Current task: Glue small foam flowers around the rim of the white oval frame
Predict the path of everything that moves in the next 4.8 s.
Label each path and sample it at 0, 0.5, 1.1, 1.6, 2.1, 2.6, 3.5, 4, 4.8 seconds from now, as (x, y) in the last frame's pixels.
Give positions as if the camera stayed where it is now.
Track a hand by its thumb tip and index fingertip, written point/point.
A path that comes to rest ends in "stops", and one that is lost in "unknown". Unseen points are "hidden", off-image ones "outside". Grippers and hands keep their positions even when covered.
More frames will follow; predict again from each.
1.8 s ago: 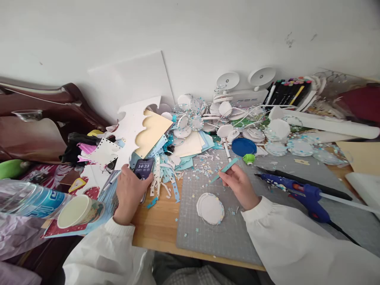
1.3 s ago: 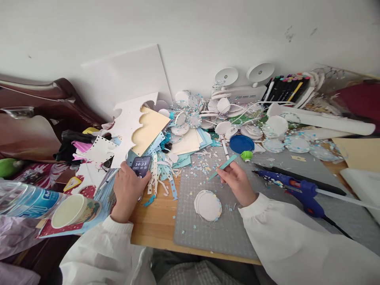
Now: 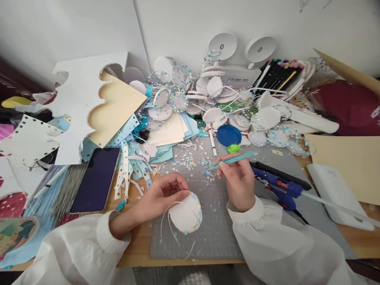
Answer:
white oval frame: (185, 212) (182, 204) (184, 211) stops
teal tweezers: (232, 161) (219, 172) (214, 180) (219, 191) (221, 185) (219, 184) (188, 229) (168, 201) (160, 211)
blue hot glue gun: (280, 185) (280, 185) (280, 185) (280, 185) (280, 185) (280, 185) (280, 185) (280, 185) (275, 165)
left hand: (192, 192)/(186, 193) (189, 190)/(191, 190) (182, 191)/(196, 191) (188, 186)/(188, 185) (185, 183)/(189, 185) (187, 185)/(189, 185) (178, 183)/(180, 197) (170, 169)/(172, 184) (182, 181)/(181, 198)
right hand: (222, 163)/(224, 161) (204, 174)/(207, 173) (203, 178)/(202, 182) (206, 191)/(208, 192) (209, 186)/(215, 185) (207, 187)/(213, 187) (182, 205)/(176, 216) unknown

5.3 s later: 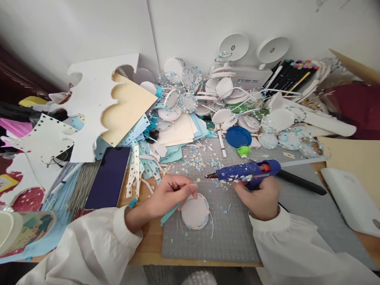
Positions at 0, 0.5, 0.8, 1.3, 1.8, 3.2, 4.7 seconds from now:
teal tweezers: (174, 208) (174, 208) (174, 208) (176, 210) (182, 204) (235, 170) (236, 183)
blue hot glue gun: (247, 172) (242, 174) (243, 174) (288, 183) (297, 192) stops
small pale foam flower: (198, 180) (198, 181) (198, 181) (195, 181) hidden (207, 182) (206, 195)
left hand: (198, 184)/(194, 202) (199, 185)/(194, 202) (198, 185)/(193, 202) (194, 184)/(193, 201) (189, 172)/(193, 187) (198, 207)/(201, 194) (206, 199)/(202, 197)
right hand: (238, 177)/(247, 187) (237, 179)/(246, 190) (237, 179)/(245, 187) (271, 184)/(284, 188) unknown

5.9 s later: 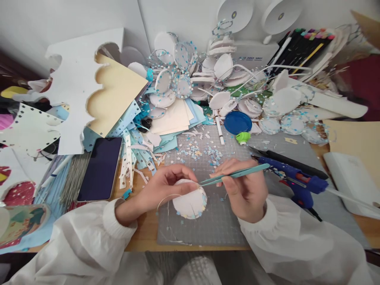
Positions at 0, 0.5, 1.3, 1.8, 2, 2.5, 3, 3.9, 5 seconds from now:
white oval frame: (189, 199) (189, 203) (194, 207) (198, 217) stops
teal tweezers: (235, 174) (251, 155) (225, 164) (224, 164) (234, 164) (228, 176) (230, 175) stops
small blue foam flower: hidden hidden hidden hidden hidden (191, 174) (193, 176) (195, 178) (196, 182)
left hand: (199, 186)/(196, 185) (196, 186)/(194, 185) (199, 192)/(206, 190) (197, 188)/(201, 192) (195, 180)/(196, 184) (193, 178)/(192, 181) (193, 179)/(193, 185) (194, 182)/(197, 184) (197, 185)/(196, 189)
right hand: (224, 177)/(225, 175) (239, 155)/(240, 154) (211, 162)/(212, 163) (210, 162)/(212, 163) (215, 163)/(222, 164) (216, 177)/(226, 177) (218, 176)/(227, 175) (220, 173)/(229, 172) (219, 173)/(226, 172)

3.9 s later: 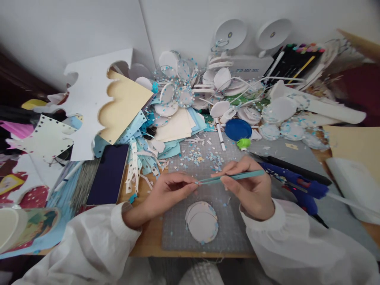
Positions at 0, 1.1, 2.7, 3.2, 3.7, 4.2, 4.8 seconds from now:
teal tweezers: (233, 177) (230, 177) (174, 208) (176, 213) (176, 215) (177, 216) (179, 218)
blue hot glue gun: (298, 183) (298, 183) (294, 182) (247, 170) (241, 173) (240, 173) (278, 174)
left hand: (197, 187)/(200, 188) (200, 189)/(199, 194) (187, 185)/(183, 199) (191, 193)/(180, 206) (191, 196)/(172, 201) (192, 196)/(171, 201) (192, 197)/(176, 207)
right hand: (222, 178)/(230, 177) (221, 178)/(227, 177) (278, 187)/(286, 190) (237, 174)/(245, 176) (234, 177)/(240, 174) (234, 178)/(241, 175) (262, 176)/(271, 174)

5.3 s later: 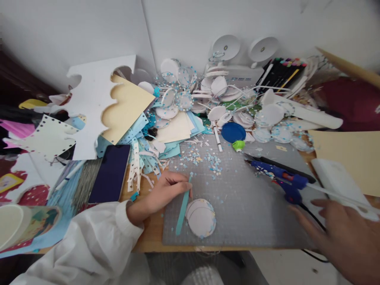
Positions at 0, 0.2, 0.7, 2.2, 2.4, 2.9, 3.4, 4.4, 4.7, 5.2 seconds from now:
white oval frame: (201, 218) (201, 218) (201, 218) (197, 197) (197, 197) (197, 197) (196, 196) (189, 201) (195, 196) (200, 204)
teal tweezers: (183, 207) (187, 204) (205, 211) (229, 169) (228, 170) (230, 172) (227, 168) (239, 155) (239, 153) (232, 157)
small blue foam flower: (191, 174) (188, 173) hidden (206, 183) (204, 184) (205, 183) (204, 182) hidden hidden hidden
left hand: (191, 185)/(189, 199) (189, 180)/(190, 194) (190, 176)/(174, 191) (202, 192)/(201, 191) (202, 192)/(202, 192) (202, 191)/(201, 191) (201, 190)/(200, 191) (198, 190)/(197, 195) (200, 182)/(196, 193) (197, 183)/(183, 199)

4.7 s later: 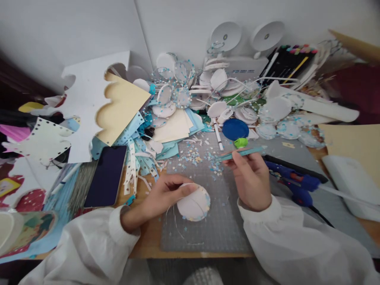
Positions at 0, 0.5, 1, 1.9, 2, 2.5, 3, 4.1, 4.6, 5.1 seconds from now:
white oval frame: (193, 202) (198, 210) (197, 213) stops
teal tweezers: (241, 154) (233, 157) (222, 168) (220, 168) (217, 169) (221, 166) (216, 168) (223, 178) (222, 180) (223, 169)
left hand: (198, 186)/(194, 197) (195, 187)/(181, 204) (199, 201)/(196, 199) (176, 173)/(184, 176) (176, 173)/(184, 176) (182, 172)/(186, 169) (189, 176)/(189, 176) (191, 176)/(190, 176) (188, 173)/(188, 175) (189, 176)/(191, 179)
right hand: (234, 154)/(234, 154) (221, 158)/(227, 157) (210, 168)/(213, 169) (209, 169)/(212, 168) (208, 169)/(211, 168) (212, 165)/(218, 168) (210, 168)/(216, 169) (211, 180)/(217, 180) (211, 183)/(217, 181) (216, 170)/(224, 170)

